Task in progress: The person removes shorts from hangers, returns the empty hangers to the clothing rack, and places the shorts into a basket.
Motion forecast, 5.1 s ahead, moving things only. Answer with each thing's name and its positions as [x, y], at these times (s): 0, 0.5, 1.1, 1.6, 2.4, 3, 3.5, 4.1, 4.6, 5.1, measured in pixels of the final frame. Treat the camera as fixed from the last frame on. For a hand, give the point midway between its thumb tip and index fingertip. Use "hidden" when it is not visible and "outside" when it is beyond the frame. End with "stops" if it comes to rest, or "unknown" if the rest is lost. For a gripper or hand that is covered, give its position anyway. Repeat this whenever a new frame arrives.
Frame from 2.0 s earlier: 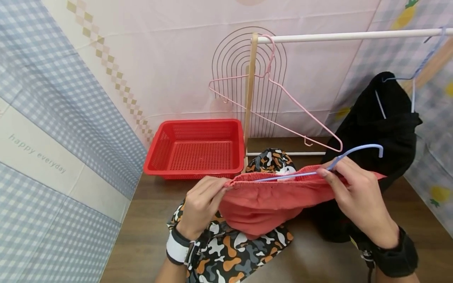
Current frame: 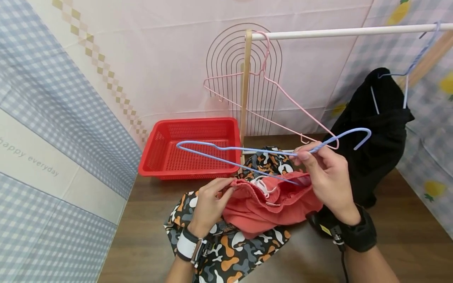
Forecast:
blue clothes hanger: [273, 153] [269, 147] [255, 150] [261, 150] [263, 161] [267, 166] [285, 162] [334, 160] [354, 149] [363, 128]
left hand: [237, 184] [245, 195] [250, 209] [241, 188] [199, 167] [180, 179] [196, 192] [286, 220] [327, 222] [346, 198]
right hand: [297, 153] [298, 150] [288, 150] [293, 152] [294, 161] [304, 161] [327, 144] [356, 127] [364, 110] [372, 91]

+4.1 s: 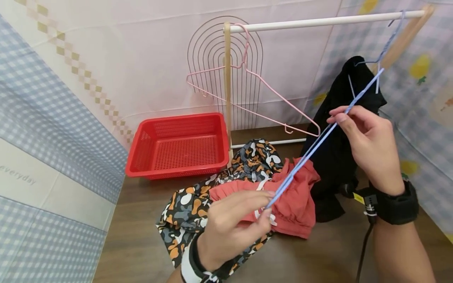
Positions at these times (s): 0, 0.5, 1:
blue clothes hanger: [315, 148] [333, 136] [341, 115]
left hand: [272, 207] [312, 206] [328, 182]
right hand: [334, 115] [342, 99] [348, 80]

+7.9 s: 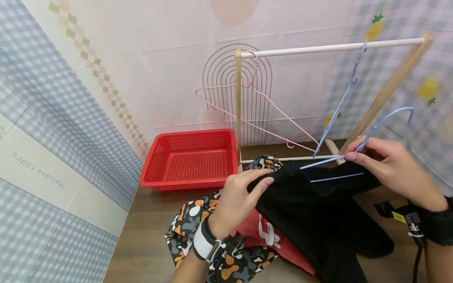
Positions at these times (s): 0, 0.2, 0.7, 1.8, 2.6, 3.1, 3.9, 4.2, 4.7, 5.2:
blue clothes hanger: [340, 158] [336, 166] [332, 170] [319, 162] [290, 164] [287, 168] [300, 172] [312, 176] [328, 166] [333, 151]
black shorts: [322, 212] [321, 220] [315, 221] [301, 218] [295, 221] [296, 221] [310, 219] stops
left hand: [275, 175] [280, 178] [280, 185] [230, 184] [234, 189] [235, 187] [223, 182] [237, 192] [271, 211] [304, 210]
right hand: [348, 155] [343, 163] [341, 165] [345, 162] [311, 162] [308, 165] [321, 170] [335, 169] [344, 144] [344, 117]

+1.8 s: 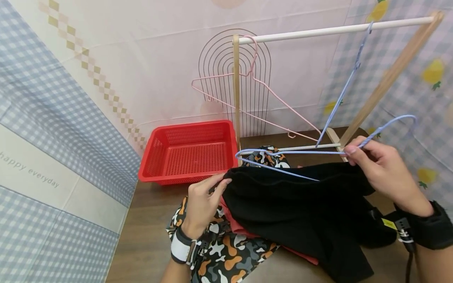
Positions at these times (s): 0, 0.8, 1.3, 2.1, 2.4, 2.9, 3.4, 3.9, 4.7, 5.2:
blue clothes hanger: [322, 153] [292, 156] [290, 160] [303, 165] [316, 169] [333, 158] [338, 141] [345, 123] [355, 102] [360, 96]
black shorts: [304, 211] [298, 213] [299, 213] [314, 213] stops
left hand: [231, 178] [235, 183] [236, 181] [224, 177] [239, 187] [274, 206] [307, 203] [318, 184] [328, 157] [331, 148]
right hand: [349, 152] [315, 154] [312, 157] [326, 162] [340, 160] [349, 134] [349, 106] [356, 90] [373, 65] [378, 57]

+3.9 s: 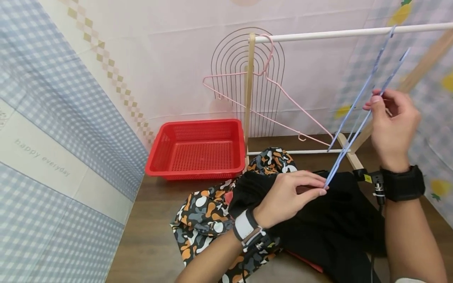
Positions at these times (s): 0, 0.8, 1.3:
blue clothes hanger: [360, 128] [372, 107] [377, 100]
left hand: [328, 190] [340, 163] [343, 153]
right hand: [373, 94] [393, 69] [399, 61]

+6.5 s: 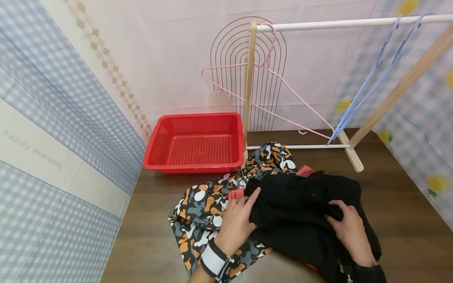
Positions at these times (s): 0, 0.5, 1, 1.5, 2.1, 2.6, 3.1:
black shorts: [304, 214] [293, 216] [282, 220] [274, 209] [251, 181] [233, 160] [221, 144]
left hand: [260, 205] [256, 201] [272, 200] [267, 200] [240, 179] [222, 154] [207, 130]
right hand: [330, 209] [312, 207] [282, 208] [272, 197] [245, 178] [229, 152] [217, 137]

